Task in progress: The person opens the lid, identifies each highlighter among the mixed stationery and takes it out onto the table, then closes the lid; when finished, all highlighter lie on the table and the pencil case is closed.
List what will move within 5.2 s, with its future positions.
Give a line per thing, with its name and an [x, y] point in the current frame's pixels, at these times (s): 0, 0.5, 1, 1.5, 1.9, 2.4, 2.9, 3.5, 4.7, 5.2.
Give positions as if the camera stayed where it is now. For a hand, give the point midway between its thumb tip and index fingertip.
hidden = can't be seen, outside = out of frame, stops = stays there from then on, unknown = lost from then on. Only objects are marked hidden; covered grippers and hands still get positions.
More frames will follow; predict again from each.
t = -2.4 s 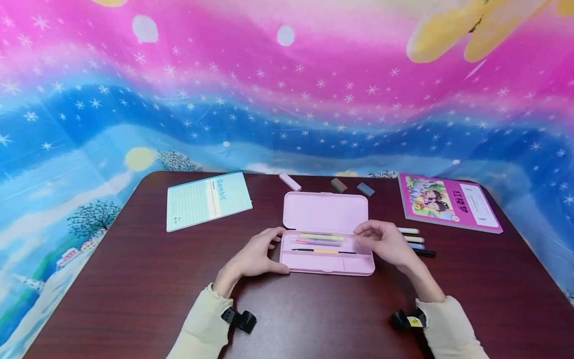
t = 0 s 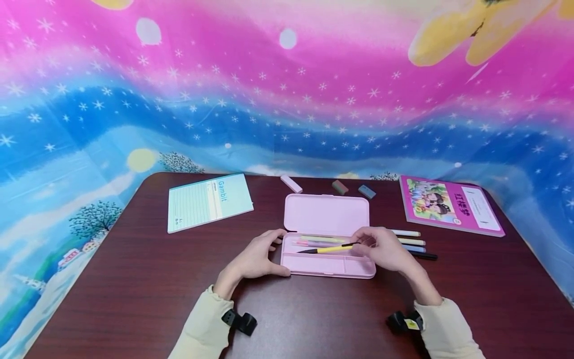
yellow and black pen: [330, 249] [343, 239] [369, 229] [399, 241] [416, 262] [411, 258] stops
right hand: [347, 246] [367, 235] [392, 230] [424, 245] [439, 263] [434, 259] [433, 259] [434, 250] [337, 240] [331, 245]

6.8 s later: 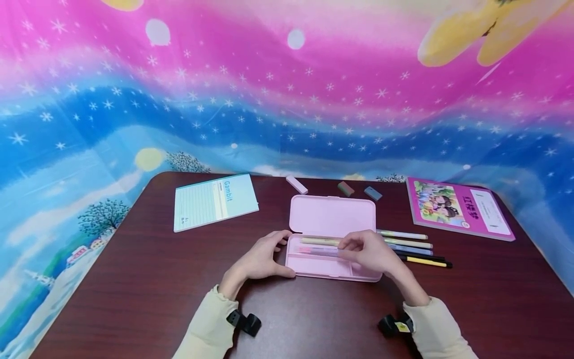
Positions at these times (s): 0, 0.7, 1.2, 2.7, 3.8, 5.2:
pink highlighter: [323, 252] [338, 234] [352, 225] [415, 264] [418, 266] [423, 266]
right hand: [334, 252] [353, 233] [372, 223] [434, 266] [437, 269] [342, 238]

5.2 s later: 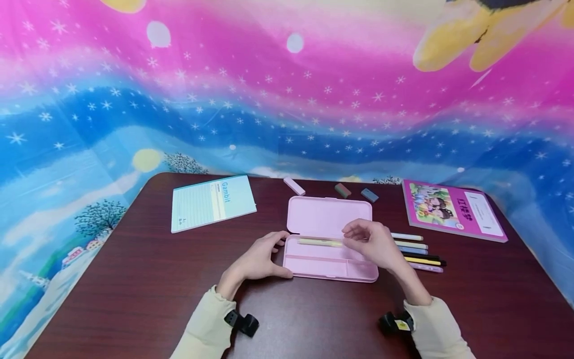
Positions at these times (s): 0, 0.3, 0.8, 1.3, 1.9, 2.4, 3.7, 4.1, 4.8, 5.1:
pale yellow highlighter: [321, 242] [321, 242] [322, 243] [321, 249] [321, 255] [322, 254] [353, 222] [373, 236] [406, 268] [411, 272]
right hand: [339, 238] [336, 243] [335, 246] [336, 255] [337, 257] [338, 254] [372, 229] [394, 243] [428, 270] [433, 275]

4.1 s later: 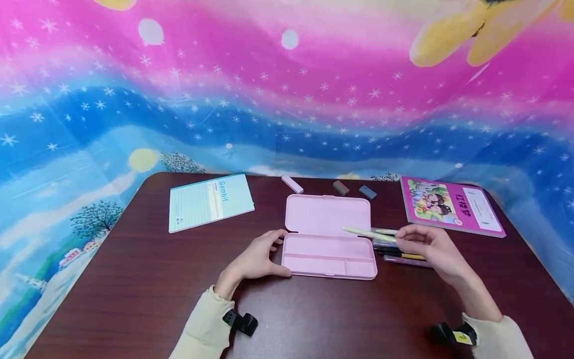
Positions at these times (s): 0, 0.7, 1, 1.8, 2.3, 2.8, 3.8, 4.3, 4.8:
pale yellow highlighter: [370, 234] [403, 265] [408, 270] [412, 267] [404, 266] stops
right hand: [392, 240] [426, 267] [431, 272] [433, 268] [419, 242] [373, 215] [364, 213] [366, 212] [372, 222]

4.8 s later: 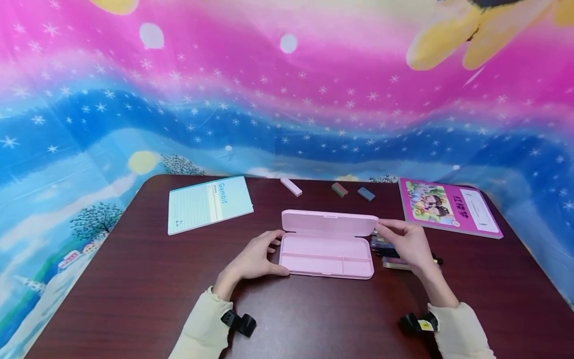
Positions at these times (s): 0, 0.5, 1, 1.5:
left hand: [284, 252] [281, 245] [272, 228] [279, 239]
right hand: [371, 223] [372, 227] [366, 233] [360, 244]

